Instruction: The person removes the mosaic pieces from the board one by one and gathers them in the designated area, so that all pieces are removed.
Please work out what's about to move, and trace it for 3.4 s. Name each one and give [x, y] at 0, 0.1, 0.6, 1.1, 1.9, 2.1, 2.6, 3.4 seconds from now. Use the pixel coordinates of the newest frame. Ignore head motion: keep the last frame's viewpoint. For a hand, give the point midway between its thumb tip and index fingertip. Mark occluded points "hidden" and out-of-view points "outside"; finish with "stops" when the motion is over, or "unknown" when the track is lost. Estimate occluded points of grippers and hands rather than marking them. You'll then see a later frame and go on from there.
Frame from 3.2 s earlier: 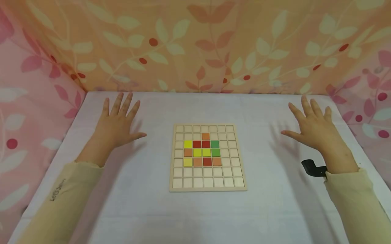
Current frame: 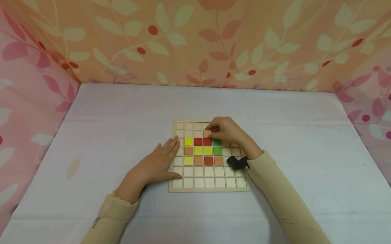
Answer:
orange square mosaic tile: [207, 134] [207, 134] [209, 133] [219, 133] [238, 132] [243, 132] [250, 131] [249, 132]
right hand: [206, 134] [206, 134] [208, 134] [221, 134] [240, 133] [244, 133] [251, 132] [251, 129]

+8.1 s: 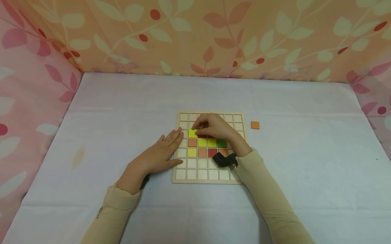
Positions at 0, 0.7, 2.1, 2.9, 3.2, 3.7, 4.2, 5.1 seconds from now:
yellow square mosaic tile: [192, 134] [193, 134] [206, 132] [224, 136] [230, 137] [234, 141] [246, 137] [252, 135]
right hand: [193, 132] [193, 131] [207, 128] [227, 133] [232, 134] [236, 137] [249, 134] [254, 132]

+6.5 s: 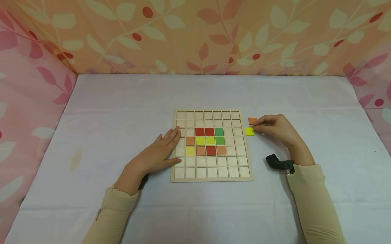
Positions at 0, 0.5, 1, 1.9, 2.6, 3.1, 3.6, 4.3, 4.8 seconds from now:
right hand: [254, 127] [255, 127] [253, 128] [234, 126] [213, 126] [203, 127] [200, 129] stops

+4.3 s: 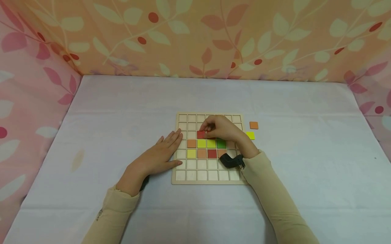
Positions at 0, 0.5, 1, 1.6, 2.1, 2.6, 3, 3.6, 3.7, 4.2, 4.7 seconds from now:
red square mosaic tile: [202, 135] [201, 134] [202, 135] [204, 133] [205, 132] [212, 135] [223, 135] [233, 138] [234, 137] [241, 136] [249, 134]
right hand: [201, 134] [200, 133] [201, 132] [203, 130] [205, 129] [214, 131] [223, 133] [233, 136] [234, 136] [242, 133] [249, 131]

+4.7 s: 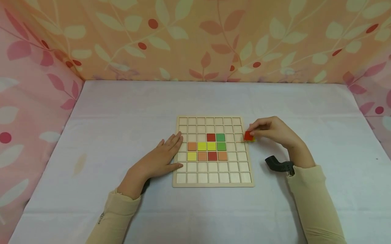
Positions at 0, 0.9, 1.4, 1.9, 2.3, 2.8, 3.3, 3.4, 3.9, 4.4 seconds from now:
red square mosaic tile: [249, 136] [257, 135] [259, 135] stops
right hand: [249, 133] [257, 132] [260, 132] [262, 132] [262, 133] [263, 133] [263, 132] [263, 131] [256, 131] [242, 130]

